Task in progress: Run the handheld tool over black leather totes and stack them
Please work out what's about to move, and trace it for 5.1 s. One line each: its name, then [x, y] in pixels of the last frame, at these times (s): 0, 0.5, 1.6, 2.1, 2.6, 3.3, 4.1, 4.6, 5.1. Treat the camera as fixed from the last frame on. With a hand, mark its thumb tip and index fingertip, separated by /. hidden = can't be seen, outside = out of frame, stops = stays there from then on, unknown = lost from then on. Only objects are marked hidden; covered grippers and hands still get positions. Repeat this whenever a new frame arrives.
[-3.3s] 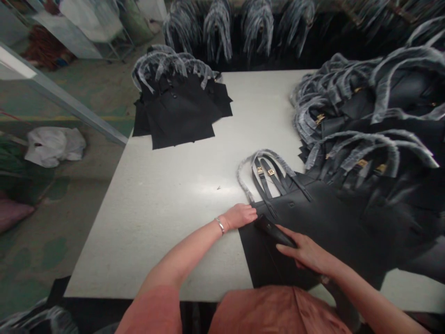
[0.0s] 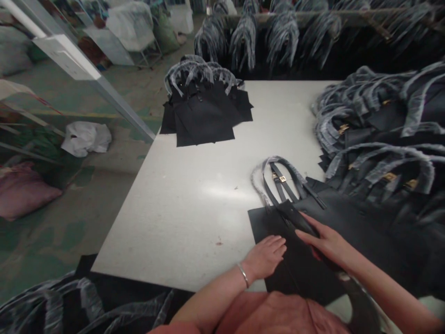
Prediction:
black handheld nozzle tool with hose: [299, 221] [285, 236] [342, 272] [373, 290] [404, 301] [380, 280] [340, 240] [321, 228] [311, 220]
black leather tote panel with wrapped handle: [305, 249] [305, 249] [305, 249] [309, 250] [361, 288] [300, 256] [296, 250] stops
left hand: [282, 257]/[286, 247] [273, 255]/[280, 250] [277, 219]/[270, 210] [282, 216]/[279, 216] [344, 205]/[347, 194] [304, 254]/[311, 245] [304, 254]/[311, 246] [296, 241]/[299, 235] [294, 238]/[293, 226]
right hand: [295, 229]/[296, 214] [284, 243]/[284, 226] [341, 283]/[338, 255] [376, 303]/[371, 275] [404, 315]/[402, 286] [381, 290]/[374, 268] [340, 248]/[337, 232] [321, 233]/[318, 222] [310, 226]/[310, 215]

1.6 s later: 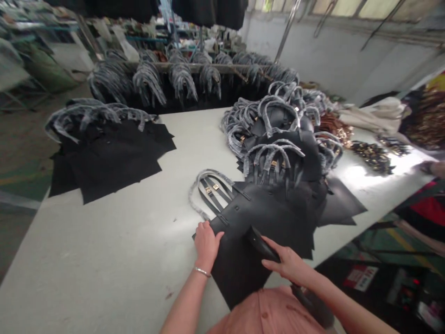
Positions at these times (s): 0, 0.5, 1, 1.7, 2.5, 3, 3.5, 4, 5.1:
black handheld nozzle tool with hose: [266, 250] [286, 249] [299, 245] [287, 239] [259, 225] [247, 222] [239, 219] [244, 226] [257, 232]
black leather tote panel with wrapped handle: [245, 245] [248, 244] [238, 273] [247, 253] [244, 249] stops
left hand: [219, 231]/[210, 226] [220, 227]/[217, 229] [207, 213]/[214, 202] [246, 250]/[247, 239] [246, 250]/[247, 240] [236, 244]/[236, 236] [234, 241]/[229, 232] [228, 230]/[224, 226] [240, 236]/[240, 233]
right hand: [266, 260]/[262, 237] [288, 259]/[284, 238] [299, 256]/[297, 235] [287, 247]/[284, 232] [258, 232]/[257, 219] [246, 227]/[245, 217] [237, 225]/[239, 214] [241, 231]/[240, 220] [257, 245]/[253, 228]

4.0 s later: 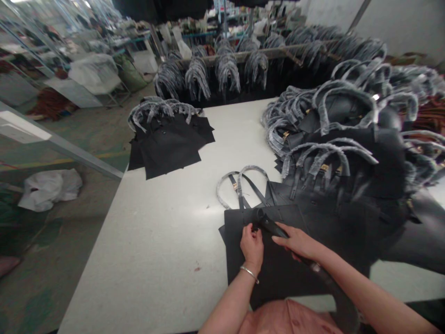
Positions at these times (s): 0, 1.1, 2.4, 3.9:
black handheld nozzle tool with hose: [276, 230] [292, 242] [302, 262] [286, 222]
left hand: [257, 230]/[253, 224] [271, 240]/[270, 237] [281, 250]/[281, 242] [269, 254]/[275, 241]
right hand: [273, 235]/[272, 223] [290, 256]/[286, 235] [304, 276]/[297, 251] [280, 230]/[283, 217]

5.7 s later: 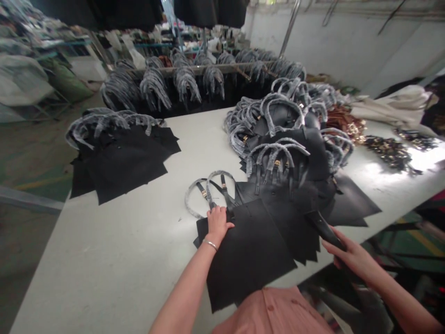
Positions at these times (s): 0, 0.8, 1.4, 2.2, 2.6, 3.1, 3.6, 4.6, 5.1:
black handheld nozzle tool with hose: [328, 234] [307, 251] [267, 224] [257, 201] [281, 220] [280, 223] [277, 221] [261, 213] [261, 207]
black leather tote panel with wrapped handle: [245, 250] [170, 260] [134, 274] stops
left hand: [233, 223]/[226, 211] [152, 228]/[153, 226] [240, 228]/[236, 216] [241, 227]/[238, 216] [244, 208]/[247, 207] [250, 210]/[247, 212] [250, 208]/[248, 211] [243, 228]/[244, 217] [243, 230]/[245, 220]
right hand: [322, 241]/[324, 228] [305, 258]/[303, 241] [267, 231]/[266, 219] [255, 208]/[257, 199] [278, 226]/[280, 217] [278, 227]/[279, 219] [276, 227]/[277, 218] [257, 215]/[256, 211] [259, 211]/[259, 204]

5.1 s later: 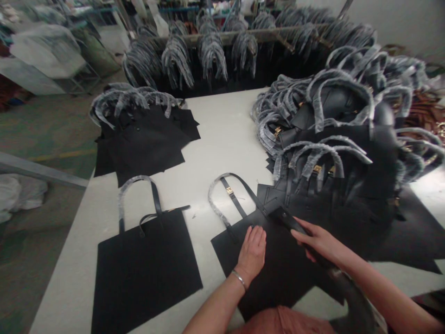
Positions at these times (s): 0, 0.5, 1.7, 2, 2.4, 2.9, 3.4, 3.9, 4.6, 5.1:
black handheld nozzle tool with hose: [292, 224] [275, 244] [283, 241] [279, 252] [282, 247] [270, 255] [276, 256] [277, 257] [335, 270] [408, 285]
black leather tote panel with wrapped handle: [269, 257] [269, 257] [269, 257] [269, 257] [269, 257] [269, 257] [269, 257] [269, 257] [273, 262] [322, 266]
left hand: [264, 244]/[267, 232] [269, 271]/[275, 260] [230, 211]/[238, 205] [233, 194]/[235, 198] [234, 223]/[231, 223] [248, 247]/[250, 243] [256, 253]/[254, 250] [257, 256]/[258, 251] [268, 215]/[265, 207] [279, 215]/[273, 219]
right hand: [290, 230]/[288, 217] [273, 250]/[269, 234] [283, 256]/[283, 233] [283, 267]/[278, 240] [287, 263]/[281, 236] [277, 270]/[267, 243] [282, 274]/[276, 244] [280, 275]/[272, 245] [334, 277]/[334, 257] [416, 305]/[406, 276]

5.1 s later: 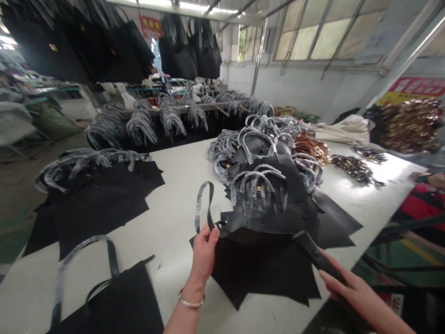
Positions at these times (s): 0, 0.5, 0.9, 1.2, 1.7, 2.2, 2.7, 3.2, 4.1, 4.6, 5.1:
black handheld nozzle tool with hose: [317, 257] [270, 261] [233, 265] [225, 271] [226, 272] [215, 268] [201, 278] [200, 278] [183, 308] [204, 287] [270, 298]
black leather tote panel with wrapped handle: [256, 262] [213, 298] [197, 297] [208, 315] [208, 315] [208, 315] [208, 315] [208, 315] [215, 316] [215, 313] [209, 310]
left hand: [218, 230]/[218, 236] [173, 258]/[171, 258] [223, 293]/[219, 275] [235, 322]/[229, 298] [236, 323]/[229, 298] [238, 323]/[229, 297] [236, 323]/[229, 298] [237, 323]/[229, 299] [239, 320]/[236, 306] [234, 322]/[227, 298] [156, 315]/[134, 313]

